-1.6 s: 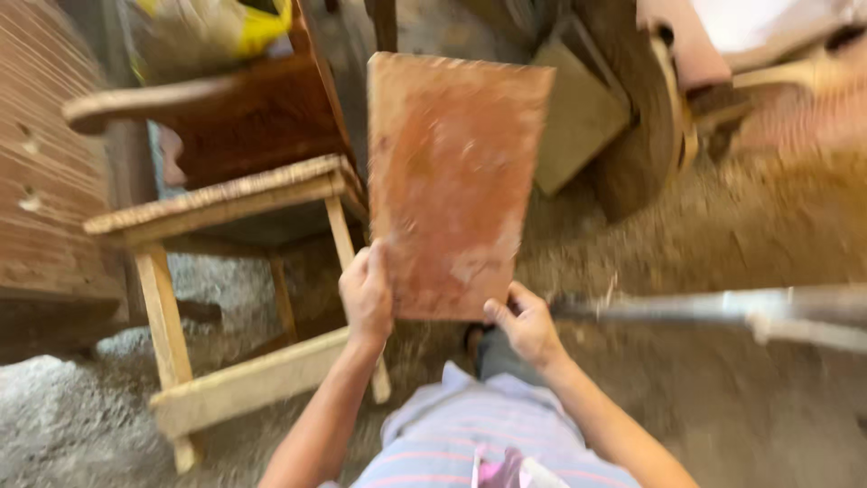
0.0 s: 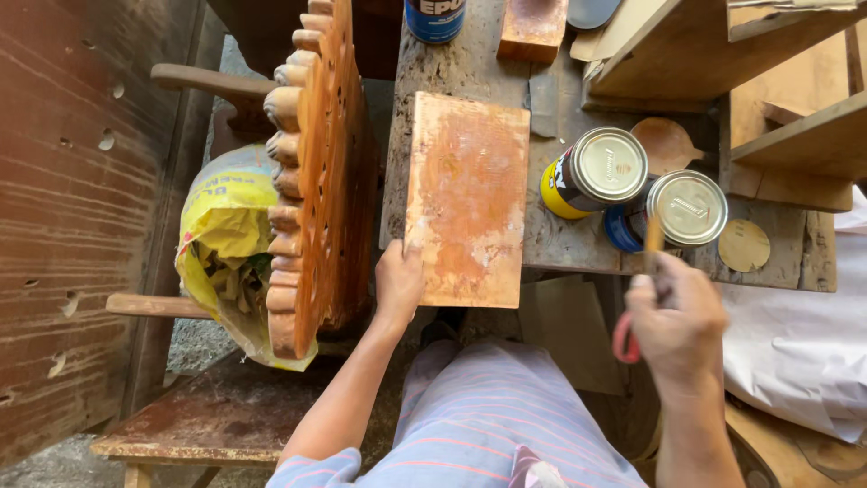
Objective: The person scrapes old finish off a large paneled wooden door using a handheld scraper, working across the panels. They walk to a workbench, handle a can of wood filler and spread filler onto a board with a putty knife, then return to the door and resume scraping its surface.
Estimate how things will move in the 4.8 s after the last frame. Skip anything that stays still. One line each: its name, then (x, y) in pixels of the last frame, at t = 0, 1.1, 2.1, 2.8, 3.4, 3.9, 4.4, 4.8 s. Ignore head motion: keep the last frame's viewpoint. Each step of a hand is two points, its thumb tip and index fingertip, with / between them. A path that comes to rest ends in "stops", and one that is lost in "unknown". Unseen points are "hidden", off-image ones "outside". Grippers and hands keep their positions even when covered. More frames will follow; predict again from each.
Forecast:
rectangular orange wooden board: (467, 199) (484, 196) stops
red-handled scissors: (639, 301) (716, 270) stops
blue epoxy can with stained lid: (433, 16) hidden outside (857, 190) (854, 148) (786, 90) (624, 71) (633, 84)
dark flat putty blade: (545, 102) (545, 102) (548, 113) (603, 65) (599, 7) (503, 29) (503, 69) (504, 103)
right hand: (633, 272)/(646, 252) (723, 250)/(758, 228) (787, 387)/outside (794, 231)/outside (789, 173)/outside (712, 154)/(840, 98) (628, 133)/(682, 67) (681, 166)/(690, 126)

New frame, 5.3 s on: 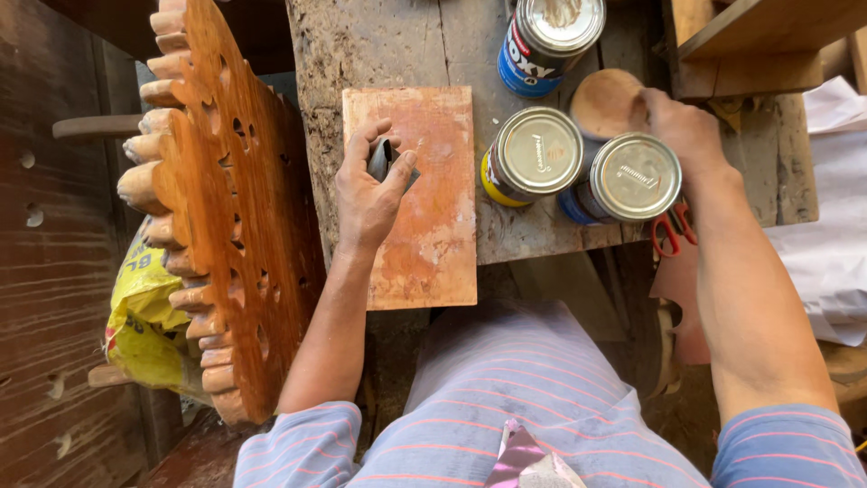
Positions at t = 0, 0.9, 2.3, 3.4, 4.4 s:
yellow and black epoxy can: (530, 159) (523, 174) (541, 193) (533, 235) (537, 225)
round metal can lid: (539, 149) (557, 156) (546, 190) (482, 195) (529, 232)
dark flat putty blade: (381, 157) hidden (534, 180) (449, 196) hidden
round wooden paddle: (607, 103) (631, 106) stops
left hand: (410, 157)/(388, 126) (529, 200)/(534, 127) (533, 227)/(529, 145) (498, 263)/(470, 138) (527, 288)/(518, 171)
right hand: (640, 135)/(651, 104) (580, 205)/(641, 143) (492, 215)/(559, 167) (507, 254)/(588, 223) (509, 250)/(589, 207)

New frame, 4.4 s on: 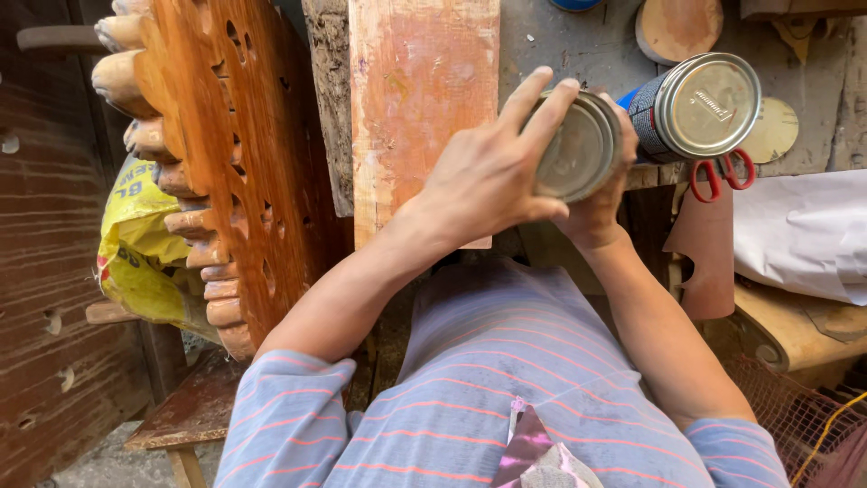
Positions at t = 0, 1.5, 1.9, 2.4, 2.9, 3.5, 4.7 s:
yellow and black epoxy can: (574, 144) (580, 101) (580, 101) (580, 101) hidden hidden hidden
round metal can lid: (572, 144) (599, 93) (599, 93) (599, 93) hidden hidden hidden
left hand: (555, 217)/(560, 76) (510, 241)/(508, 191) (659, 341)/(690, 296) outside outside outside outside
right hand: (532, 180)/(630, 128) (777, 120)/(799, 112) (715, 311)/(663, 260) outside outside outside outside

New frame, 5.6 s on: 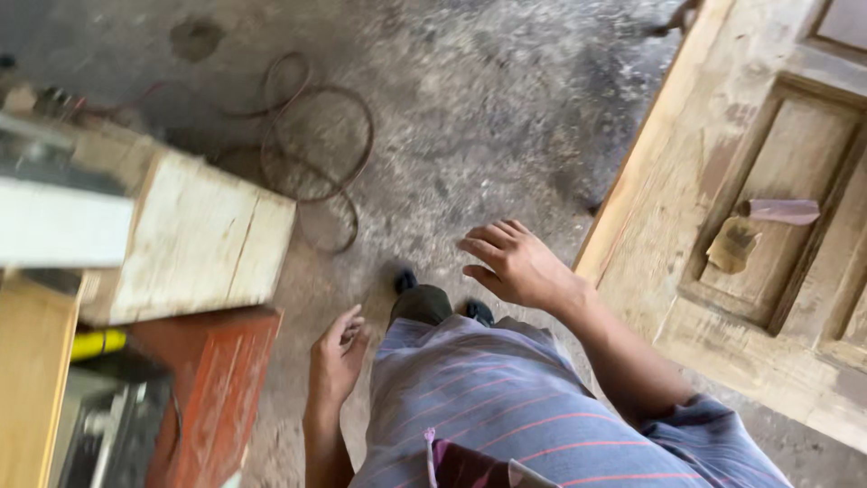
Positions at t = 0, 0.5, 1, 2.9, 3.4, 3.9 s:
left hand: (368, 327)/(357, 305) (378, 113)/(380, 93) (482, 4)/outside unknown
right hand: (470, 272)/(463, 245) (513, 127)/(522, 104) (696, 18)/(721, 3) outside outside outside

